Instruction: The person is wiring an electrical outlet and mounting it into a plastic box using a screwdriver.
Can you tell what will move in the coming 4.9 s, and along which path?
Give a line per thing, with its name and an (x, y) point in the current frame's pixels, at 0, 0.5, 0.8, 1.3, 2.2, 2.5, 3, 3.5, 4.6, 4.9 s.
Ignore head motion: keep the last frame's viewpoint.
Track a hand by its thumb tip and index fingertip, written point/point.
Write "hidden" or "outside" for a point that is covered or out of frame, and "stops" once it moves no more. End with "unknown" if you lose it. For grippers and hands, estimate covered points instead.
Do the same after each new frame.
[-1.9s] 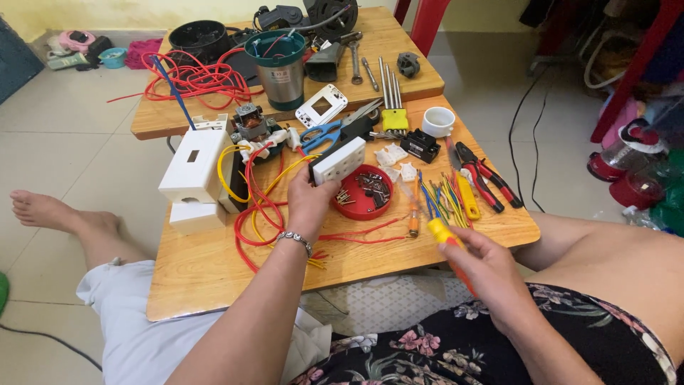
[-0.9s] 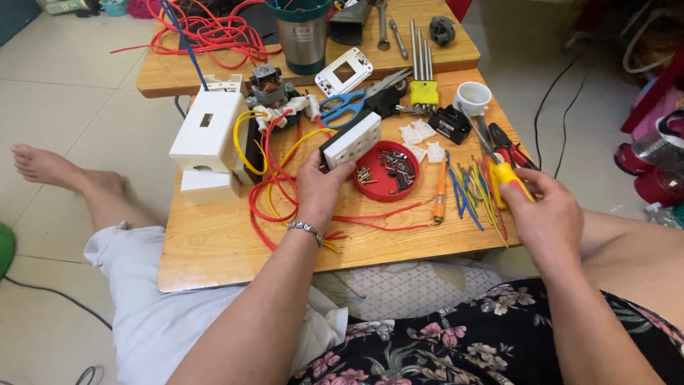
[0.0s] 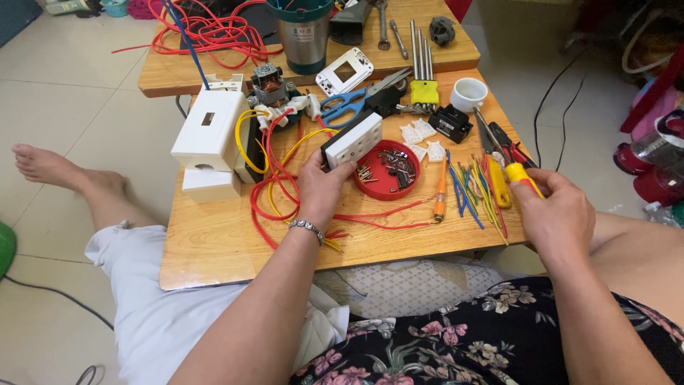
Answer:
yellow and red screwdriver: (518, 175) (509, 144) (501, 135) (482, 149) (487, 162) stops
thin orange tester screwdriver: (441, 191) (441, 191) (441, 191) (441, 191) (434, 174) (375, 180) stops
small white cup: (468, 94) (454, 77) (446, 70) stops
right hand: (521, 185)/(532, 179) (513, 153)/(524, 146) (503, 142)/(513, 135) (475, 157)/(496, 147) (438, 180)/(434, 172) (388, 191)/(383, 197) (384, 187)/(381, 200) stops

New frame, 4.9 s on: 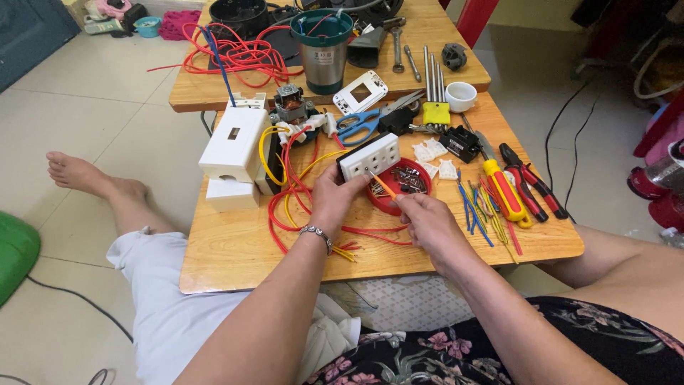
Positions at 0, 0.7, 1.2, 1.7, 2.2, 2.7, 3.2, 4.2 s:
white outlet with black back: (369, 157) (374, 159) (375, 160) (375, 160) (378, 163) (383, 167) (383, 166) (378, 164)
thin orange tester screwdriver: (388, 191) (389, 192) (390, 196) (396, 196) (400, 193) (402, 196) (403, 196) (398, 181)
right hand: (401, 198)/(396, 208) (400, 197)/(398, 200) (394, 209)/(394, 203) (397, 210)/(400, 195) (407, 206)/(402, 195) (415, 206)/(402, 196) (416, 206)/(404, 196) (413, 187)/(405, 185)

